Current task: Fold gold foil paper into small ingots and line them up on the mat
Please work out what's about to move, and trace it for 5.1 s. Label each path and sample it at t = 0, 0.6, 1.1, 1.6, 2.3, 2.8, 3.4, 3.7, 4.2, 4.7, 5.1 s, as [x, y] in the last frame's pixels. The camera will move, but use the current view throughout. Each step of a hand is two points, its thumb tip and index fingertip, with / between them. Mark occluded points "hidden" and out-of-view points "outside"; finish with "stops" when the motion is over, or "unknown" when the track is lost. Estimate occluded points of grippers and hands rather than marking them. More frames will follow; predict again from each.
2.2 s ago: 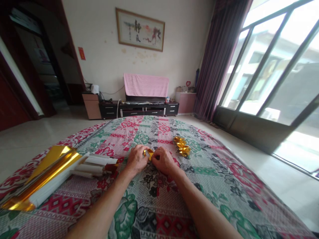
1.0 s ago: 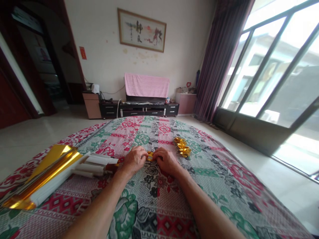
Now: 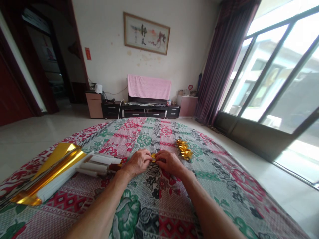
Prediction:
left hand: [150, 159]/[153, 163] [151, 159]/[155, 161] [152, 157]/[159, 153] [150, 156]/[155, 150] [150, 155]/[154, 151] [150, 155]/[154, 156] [150, 157]/[154, 159] [150, 156]/[154, 159] [151, 157]/[154, 159] [151, 157]/[154, 158] [151, 156]/[154, 155]
right hand: [157, 162]/[155, 163] [159, 159]/[156, 162] [160, 161]/[156, 159] [160, 157]/[156, 155] stops

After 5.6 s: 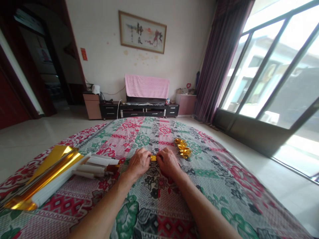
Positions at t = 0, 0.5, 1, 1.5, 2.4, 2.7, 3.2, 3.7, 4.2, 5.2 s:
left hand: [149, 156]/[151, 157] [149, 157]/[154, 152] [149, 156]/[154, 151] [149, 155]/[154, 152] [150, 152]/[152, 155] [151, 153]/[151, 160] [152, 155]/[152, 161] [152, 157]/[152, 162] [151, 155]/[150, 161] [148, 155]/[148, 161]
right hand: [158, 156]/[157, 158] [158, 155]/[157, 156] [157, 155]/[153, 157] [160, 152]/[155, 157] [159, 153]/[158, 161] [158, 154]/[158, 161] [158, 155]/[159, 164] [158, 156]/[156, 163] [157, 156]/[157, 163] [161, 162]/[155, 164]

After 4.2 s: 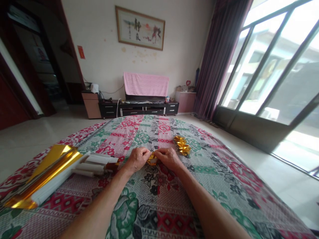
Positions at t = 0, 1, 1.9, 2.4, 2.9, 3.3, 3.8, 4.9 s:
left hand: [150, 152]/[149, 158] [148, 153]/[148, 159] [147, 160]/[152, 162] [147, 162]/[153, 162] [147, 164]/[156, 164] stops
right hand: [156, 153]/[156, 160] [160, 160]/[154, 162] stops

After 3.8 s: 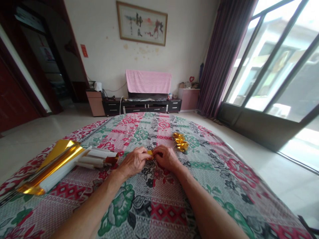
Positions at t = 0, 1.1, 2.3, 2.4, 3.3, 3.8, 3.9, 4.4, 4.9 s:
left hand: [146, 158]/[153, 160] [146, 160]/[155, 160] [145, 160]/[154, 160] [146, 159]/[153, 160] [145, 160]/[154, 161] [145, 160]/[155, 160] [145, 160]/[155, 160] [148, 160]/[153, 161] [142, 155]/[151, 152]

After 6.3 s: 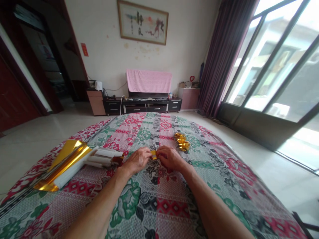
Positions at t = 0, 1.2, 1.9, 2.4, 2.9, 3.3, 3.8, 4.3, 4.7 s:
left hand: [149, 158]/[153, 159] [149, 154]/[154, 150] [149, 153]/[153, 150] [148, 154]/[153, 149] [148, 154]/[153, 151] stops
right hand: [161, 157]/[157, 159] [154, 155]/[155, 155] [159, 149]/[159, 154] [156, 155]/[155, 157] [155, 155]/[154, 158] [153, 157]/[149, 159] [152, 160]/[149, 162] stops

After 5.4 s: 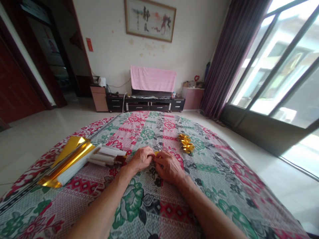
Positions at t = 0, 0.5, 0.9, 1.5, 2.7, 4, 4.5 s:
left hand: [151, 155]/[156, 158] [151, 156]/[156, 157] [152, 157]/[157, 159] [154, 158]/[156, 161] [154, 152]/[157, 148] [154, 154]/[157, 152] [155, 156]/[158, 153]
right hand: [157, 163]/[154, 164] [157, 164]/[154, 166] [165, 158]/[159, 159] [165, 159]/[160, 160] [163, 152]/[160, 152] [161, 153]/[157, 150] [162, 153]/[161, 160]

